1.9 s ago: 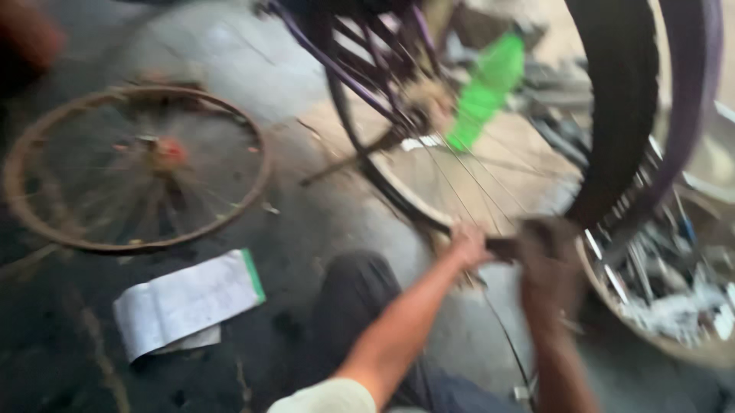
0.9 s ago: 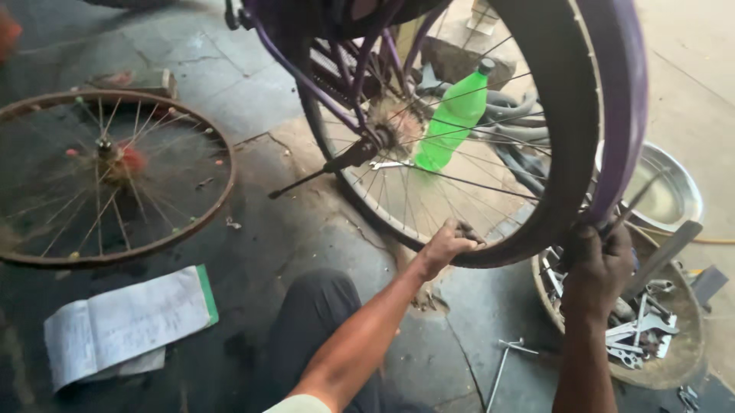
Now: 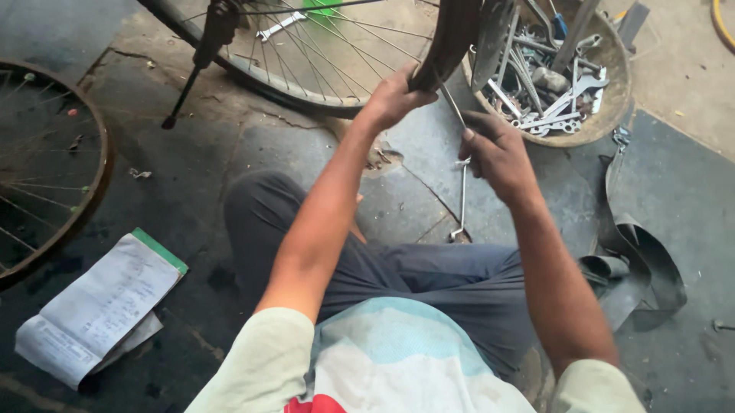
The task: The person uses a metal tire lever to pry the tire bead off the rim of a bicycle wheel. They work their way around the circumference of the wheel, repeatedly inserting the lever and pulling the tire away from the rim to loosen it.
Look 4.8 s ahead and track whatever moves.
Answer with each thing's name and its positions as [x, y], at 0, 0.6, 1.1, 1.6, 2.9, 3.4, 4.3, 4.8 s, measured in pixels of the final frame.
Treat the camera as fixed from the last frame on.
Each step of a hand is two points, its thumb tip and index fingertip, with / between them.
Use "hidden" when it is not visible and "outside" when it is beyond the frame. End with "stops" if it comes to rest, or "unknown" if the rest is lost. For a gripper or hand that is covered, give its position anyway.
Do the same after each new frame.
metal tire lever with brown handle: [463, 124] [396, 139] [478, 109] [364, 57] [431, 120] [336, 94] [450, 209] [432, 213]
bicycle wheel with black tire: [310, 11] [302, 17] [295, 5] outside outside outside outside outside
left hand: [434, 97]/[424, 73] [438, 89]/[422, 79] [438, 87]/[416, 82] [331, 93]/[341, 88] [389, 105]/[378, 91] [406, 122]/[380, 87] [406, 120]/[379, 77] [410, 117]/[378, 71]
right hand: [468, 133]/[461, 118] [425, 154]/[413, 140] [490, 118]/[479, 108] [350, 43]/[333, 43] [432, 128]/[425, 123] [327, 74]/[311, 78] [443, 208]/[434, 213] [419, 213]/[418, 219]

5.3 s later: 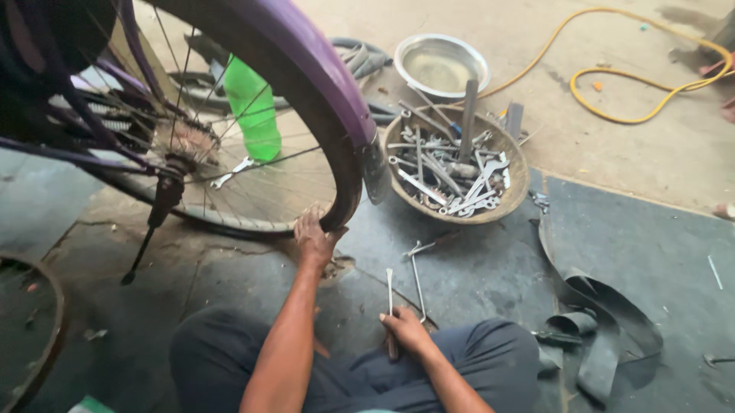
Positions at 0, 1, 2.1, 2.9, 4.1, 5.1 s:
metal tire lever with brown handle: [390, 313] [385, 313] [377, 323] stops
right hand: [379, 313]/[382, 322] [377, 315]/[380, 326] [370, 327]/[375, 326] stops

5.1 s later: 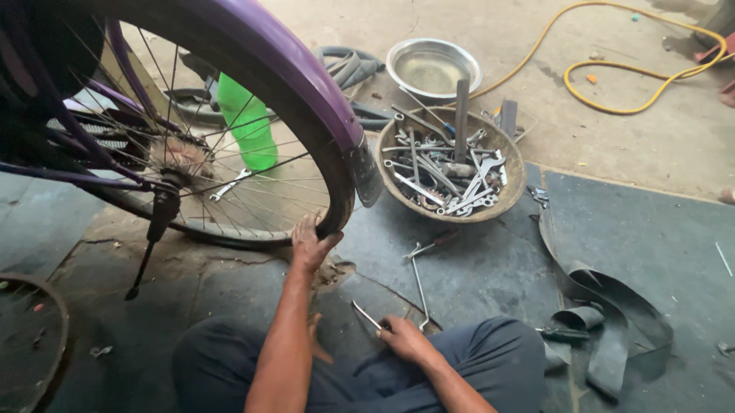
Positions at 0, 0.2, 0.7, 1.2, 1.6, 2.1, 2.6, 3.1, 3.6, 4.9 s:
metal tire lever with brown handle: [378, 327] [377, 325] [378, 326] [382, 312] [382, 310] [358, 267] [350, 261] [298, 265] [345, 259] [323, 266]
bicycle wheel with black tire: [201, 135] [202, 133] [203, 133] [203, 130] [202, 133] [206, 135] [207, 144] [209, 147] [212, 140] [229, 142]
left hand: [345, 233]/[318, 204] [344, 231]/[319, 204] [344, 231]/[320, 206] [308, 213]/[312, 204] [310, 220]/[297, 224] [326, 240]/[306, 221] [320, 242]/[304, 225] [311, 243]/[301, 226] [325, 242]/[310, 217] [334, 243]/[306, 220]
right hand: [378, 332]/[380, 326] [377, 332]/[380, 326] [378, 332]/[380, 326] [380, 319]/[380, 316] [381, 312]/[377, 306] [361, 273]/[355, 267] [352, 265]/[346, 260] [292, 253]/[290, 255] [347, 263]/[342, 255] [323, 263]/[316, 267]

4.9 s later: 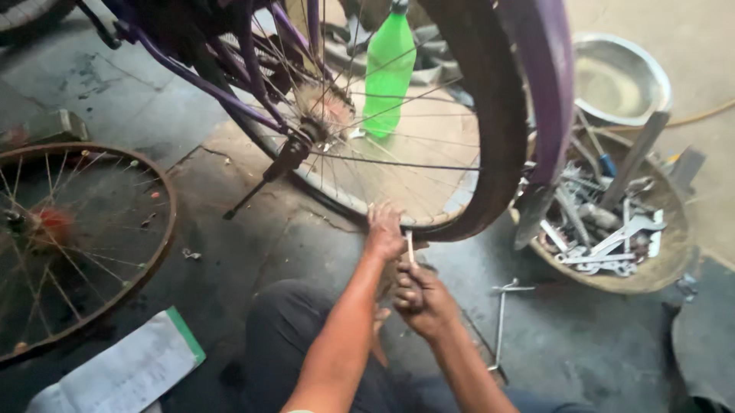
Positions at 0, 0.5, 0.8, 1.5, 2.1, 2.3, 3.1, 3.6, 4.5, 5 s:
metal tire lever with brown handle: [411, 265] [423, 243] [416, 236] [493, 277] [460, 262] [390, 203] [454, 274] [378, 240] [458, 311] [485, 257]
bicycle wheel with black tire: [362, 98] [345, 91] [347, 80] [350, 82] [346, 100] [342, 99] [387, 181] [391, 189] [384, 102] [353, 108]
left hand: [424, 241]/[405, 205] [444, 270]/[424, 236] [496, 226]/[486, 202] [451, 231]/[436, 205] [445, 224]/[431, 211] [432, 229]/[421, 216] [412, 239]/[403, 216] [412, 232]/[402, 196] [505, 211]/[506, 179] [442, 231]/[427, 194]
right hand: [411, 262]/[403, 263] [412, 251]/[408, 242] [409, 231]/[395, 226] [497, 284]/[488, 270] [445, 256]/[441, 257] [378, 199]/[375, 192] [454, 283]/[452, 276] [381, 230]/[370, 228] [454, 325]/[450, 311] [487, 262]/[482, 256]

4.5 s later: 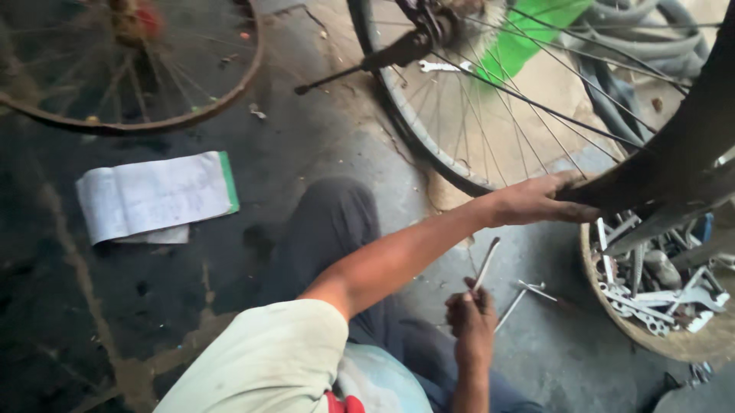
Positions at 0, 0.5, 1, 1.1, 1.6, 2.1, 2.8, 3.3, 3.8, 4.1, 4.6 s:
metal tire lever with brown handle: [477, 285] [534, 251] [497, 214] [487, 165] [473, 271] [473, 291] [498, 275] [557, 258] [470, 185] [427, 209] [505, 232]
bicycle wheel with black tire: [534, 40] [490, 33] [526, 15] [534, 14] outside outside [490, 13] [476, 25] [511, 16] outside outside
left hand: [596, 217]/[610, 186] [506, 206]/[511, 163] [509, 194]/[515, 176] [510, 190]/[516, 168] [508, 197]/[509, 184] [511, 197]/[499, 186] [504, 175]/[495, 172] [497, 198]/[493, 183] [482, 194]/[480, 172] [512, 190]/[512, 178] [485, 204]/[486, 180]
right hand: [467, 294]/[468, 281] [534, 256]/[531, 248] [496, 197]/[491, 190] [486, 147]/[473, 147] [469, 270]/[458, 263] [467, 278]/[457, 281] [498, 285]/[498, 268] [553, 256]/[539, 241] [456, 175]/[474, 167] [412, 217]/[415, 200] [511, 238]/[513, 230]

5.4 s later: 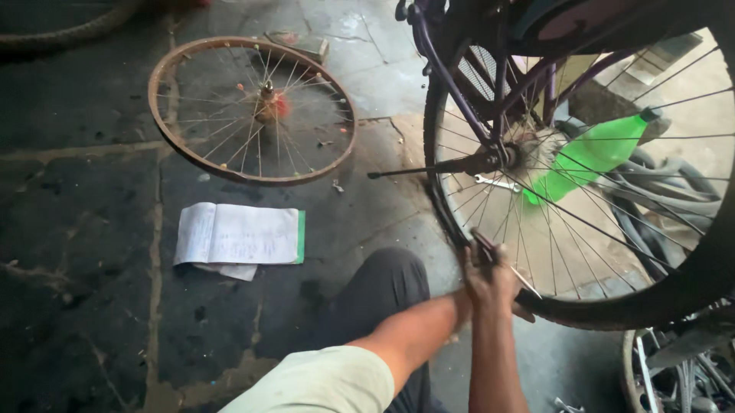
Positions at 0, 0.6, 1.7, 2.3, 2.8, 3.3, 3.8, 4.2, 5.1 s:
metal tire lever with brown handle: [505, 263] [500, 406] [585, 382] [507, 280] [473, 349] [491, 344] [477, 311] [469, 303] outside
bicycle wheel with black tire: [580, 149] [585, 152] [514, 219] [507, 220] [491, 255] [491, 247] [498, 251] [492, 240] [530, 184]
left hand: [529, 309]/[527, 280] [545, 305]/[533, 284] [533, 326]/[524, 305] [530, 345]/[526, 299] [499, 312]/[503, 301] [478, 295]/[482, 280] [478, 312]/[503, 297] [478, 309]/[487, 280] [590, 338]/[602, 313]
right hand: [505, 244]/[492, 238] [490, 383]/[470, 380] [589, 389]/[578, 376] [514, 266]/[503, 252] [469, 354]/[472, 341] [492, 349]/[491, 341] [471, 303]/[470, 294] [478, 288]/[470, 280] outside/[496, 399]

